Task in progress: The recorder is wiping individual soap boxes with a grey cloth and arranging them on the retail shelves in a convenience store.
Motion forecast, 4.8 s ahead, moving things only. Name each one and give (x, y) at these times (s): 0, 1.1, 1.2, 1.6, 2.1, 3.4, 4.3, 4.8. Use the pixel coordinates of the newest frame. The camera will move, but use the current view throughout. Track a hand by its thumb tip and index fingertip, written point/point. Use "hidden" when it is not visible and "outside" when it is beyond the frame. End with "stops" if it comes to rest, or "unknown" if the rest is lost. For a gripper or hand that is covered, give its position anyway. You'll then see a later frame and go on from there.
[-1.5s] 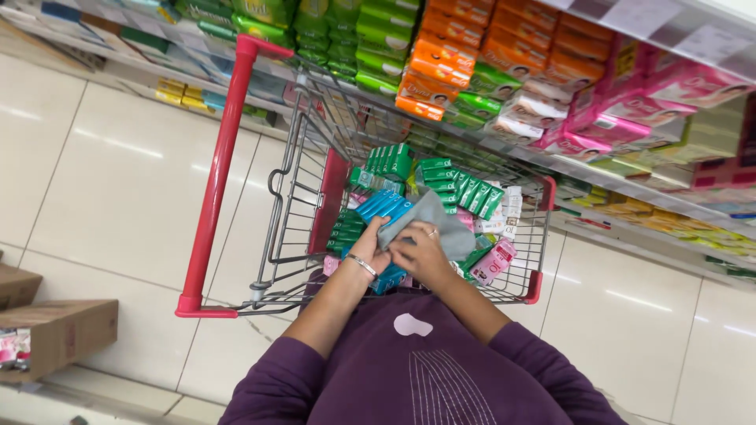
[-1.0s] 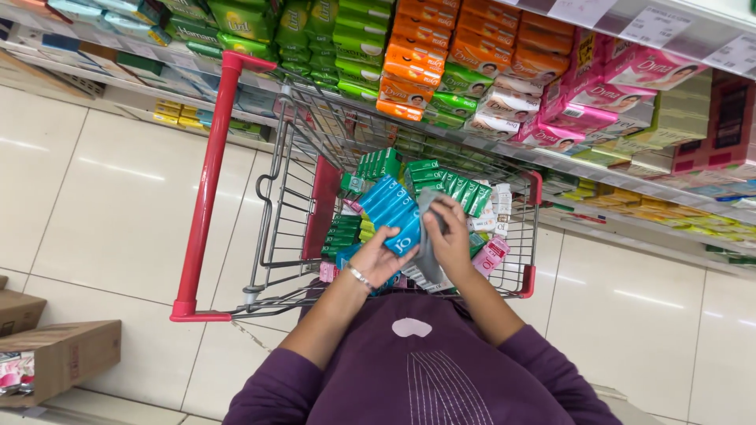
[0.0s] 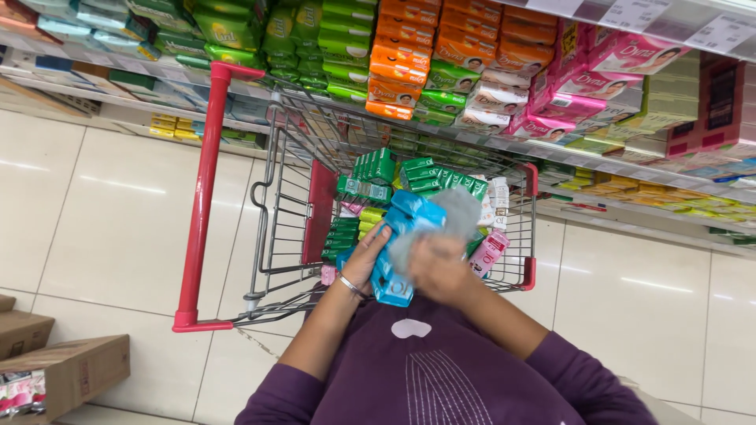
blue JO soap multipack: (404, 246) (373, 233) (384, 247) (394, 260) (389, 227) (393, 224) (367, 207) (377, 228)
grey cloth: (442, 224) (401, 240) (396, 214) (440, 205) (420, 209) (422, 225) (411, 233) (413, 216)
left hand: (388, 228)/(402, 218) (358, 222)/(392, 211) (377, 233)/(401, 230) (384, 244)/(410, 243) (355, 211)/(389, 208) (377, 211)/(397, 211) (347, 195)/(380, 190) (361, 209)/(393, 207)
right hand: (415, 265)/(411, 257) (405, 277)/(392, 252) (403, 238)/(396, 206) (403, 224)/(393, 205) (415, 185)/(416, 159) (421, 183)/(416, 161) (405, 266)/(382, 231) (413, 234)/(400, 212)

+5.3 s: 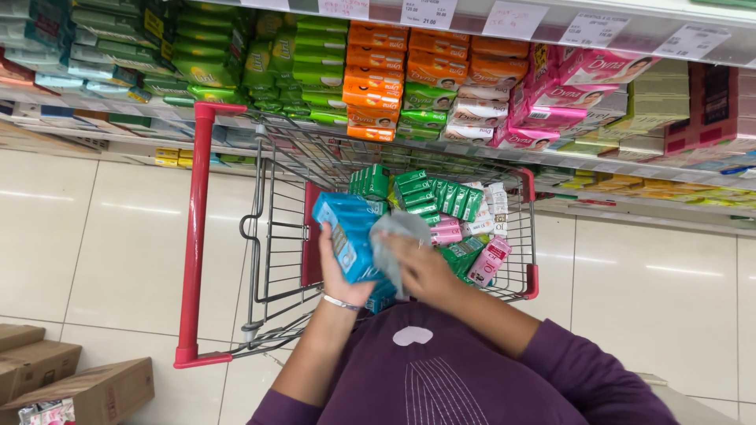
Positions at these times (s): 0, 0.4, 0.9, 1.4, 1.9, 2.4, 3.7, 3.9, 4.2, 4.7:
blue JO soap multipack: (348, 235) (360, 242) (370, 241) (382, 248) (370, 241) (380, 237) (402, 261) (378, 252) (381, 247) (372, 254)
grey cloth: (398, 240) (413, 225) (409, 257) (420, 250) (405, 260) (405, 283) (420, 206) (415, 231) (398, 215) (420, 216)
left hand: (325, 222)/(362, 210) (332, 237)/(365, 222) (344, 232)/(381, 225) (361, 235)/(398, 234) (349, 239)/(381, 223) (366, 231)/(369, 209) (378, 250)/(399, 238) (346, 227)/(389, 227) (354, 230)/(396, 236) (355, 244)/(389, 232)
right hand: (402, 267)/(384, 241) (404, 281)/(391, 274) (419, 247)/(406, 235) (404, 274)/(400, 271) (403, 276)/(395, 266) (414, 262)/(410, 248) (418, 224)/(417, 214) (409, 255)/(406, 245) (398, 233)/(394, 224) (399, 251)/(384, 241)

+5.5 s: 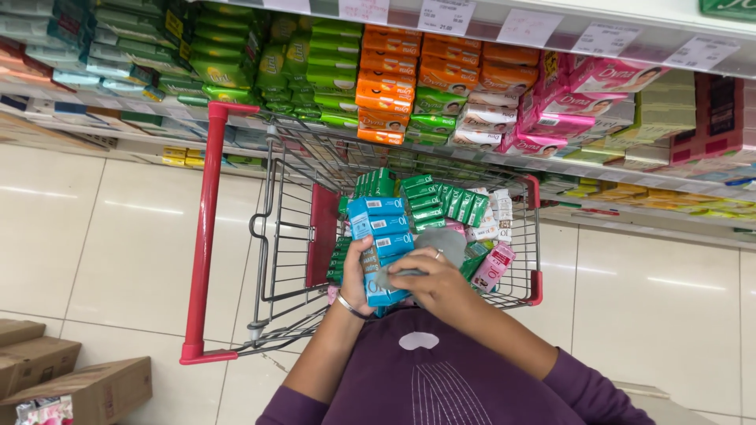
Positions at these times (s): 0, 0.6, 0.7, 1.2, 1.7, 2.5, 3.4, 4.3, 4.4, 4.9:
blue JO soap multipack: (383, 248) (380, 253) (387, 258) (399, 269) (394, 263) (393, 259) (388, 264) (380, 244) (379, 245) (384, 249)
grey cloth: (435, 249) (412, 264) (432, 256) (429, 220) (406, 239) (410, 220) (434, 243) (428, 256) (419, 270) (417, 265)
left hand: (367, 235)/(399, 227) (362, 240)/(392, 229) (374, 247)/(403, 241) (397, 272)/(410, 252) (355, 244)/(394, 237) (374, 250)/(392, 235) (358, 234)/(390, 230) (343, 228)/(372, 215) (342, 231)/(375, 216) (352, 226)/(393, 225)
right hand: (407, 287)/(392, 280) (420, 269)/(412, 255) (407, 271)/(398, 258) (419, 246)/(415, 235) (416, 251)/(410, 236) (417, 224)/(413, 212) (426, 259)/(410, 249) (416, 283)/(400, 277) (416, 279)/(400, 271) (413, 256)/(406, 243)

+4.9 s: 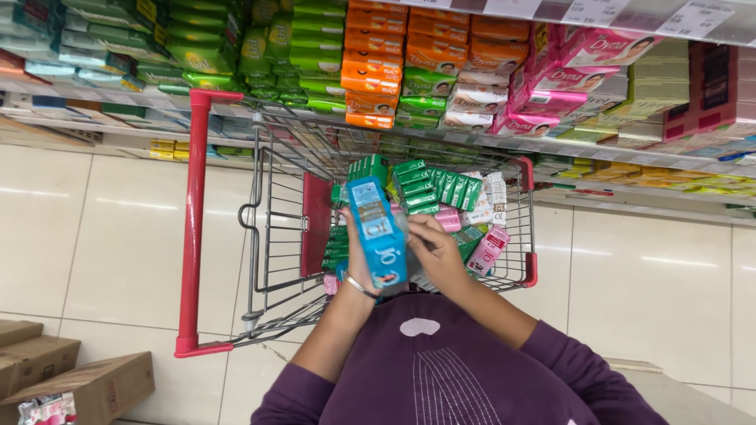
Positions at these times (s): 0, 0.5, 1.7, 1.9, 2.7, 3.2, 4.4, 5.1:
blue JO soap multipack: (377, 233) (374, 232) (381, 237) (383, 239) (466, 167) outside hidden hidden
grey cloth: (409, 246) (407, 256) (424, 246) (410, 218) (421, 261) stops
blue JO soap multipack: (344, 270) (344, 270) (344, 270) (344, 270) (344, 270) (344, 270) (344, 270) (374, 262)
left hand: (343, 211)/(384, 209) (342, 212)/(382, 201) (353, 226)/(387, 215) (354, 230)/(380, 217) (421, 165)/(448, 161) (571, 17)/outside (405, 185)/(407, 165) (376, 267)/(373, 251)
right hand: (405, 238)/(397, 225) (406, 258)/(398, 248) (422, 208)/(417, 192) (412, 233)/(417, 219) (452, 235)/(473, 179) (579, 39)/outside (415, 174)/(404, 152) (378, 292)/(373, 251)

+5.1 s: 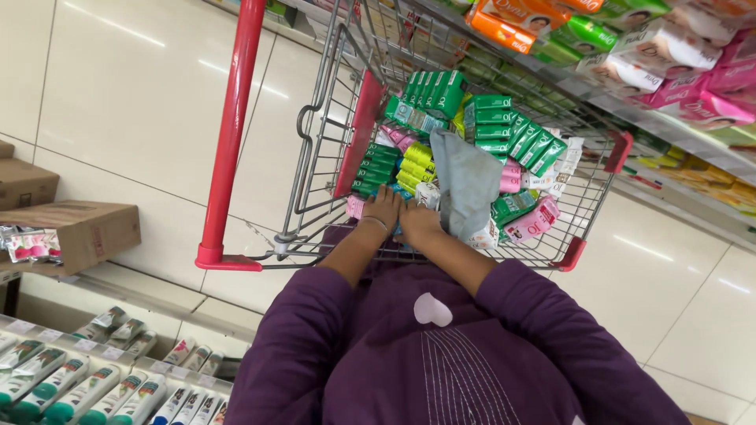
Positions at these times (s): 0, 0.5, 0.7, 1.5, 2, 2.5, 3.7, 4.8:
grey cloth: (465, 182) (467, 171) (460, 179) (456, 188) (467, 169) (465, 171) (508, 140) (463, 190)
blue JO soap multipack: (398, 207) (411, 217) (416, 210) (448, 193) (432, 159) (422, 160) (470, 184) (443, 187)
left hand: (396, 210)/(398, 192) (394, 214)/(400, 195) (394, 216)/(399, 188) (440, 212)/(433, 173) (407, 137)/(423, 129) (411, 146)/(418, 136) (463, 216)/(446, 168) (423, 147)/(469, 157)
right hand: (396, 243)/(403, 197) (429, 195)/(436, 180) (464, 187)/(478, 173) (501, 172)/(494, 167) (458, 222)/(467, 189) (464, 229)/(465, 210) (518, 169)/(520, 156) (475, 180)/(481, 159)

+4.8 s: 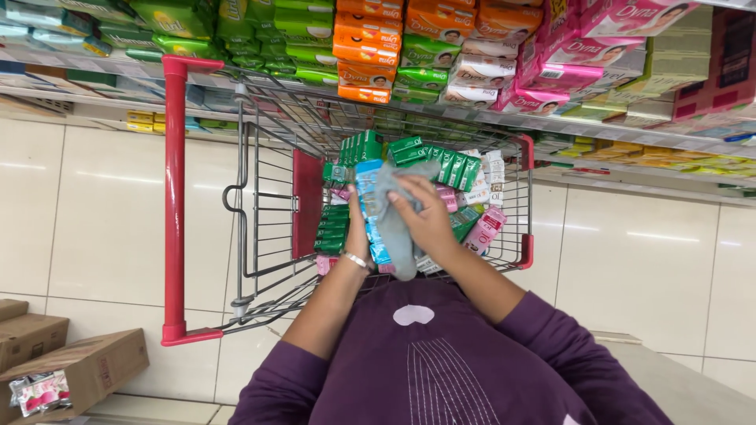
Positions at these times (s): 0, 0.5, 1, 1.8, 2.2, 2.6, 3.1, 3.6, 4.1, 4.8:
grey cloth: (398, 213) (403, 200) (395, 213) (410, 236) (407, 228) (403, 212) (420, 237) (418, 211) (419, 217) (417, 239)
blue JO soap multipack: (374, 213) (372, 229) (366, 220) (365, 230) (363, 230) (374, 232) (382, 230) (376, 216) (387, 232) (372, 234)
left hand: (350, 186)/(394, 185) (359, 204)/(385, 210) (341, 194)/(385, 191) (328, 210)/(367, 201) (331, 197)/(340, 177) (358, 207)/(378, 206) (387, 235)/(361, 198) (380, 230)/(364, 206) (390, 244)/(372, 212) (342, 212)/(367, 201)
right hand: (392, 198)/(391, 181) (394, 206)/(385, 187) (395, 228)/(381, 209) (403, 226)/(398, 211) (401, 258)/(395, 239) (399, 208)/(392, 189) (409, 201)/(399, 183) (373, 274)/(362, 251) (411, 214)/(409, 198) (413, 243)/(409, 228)

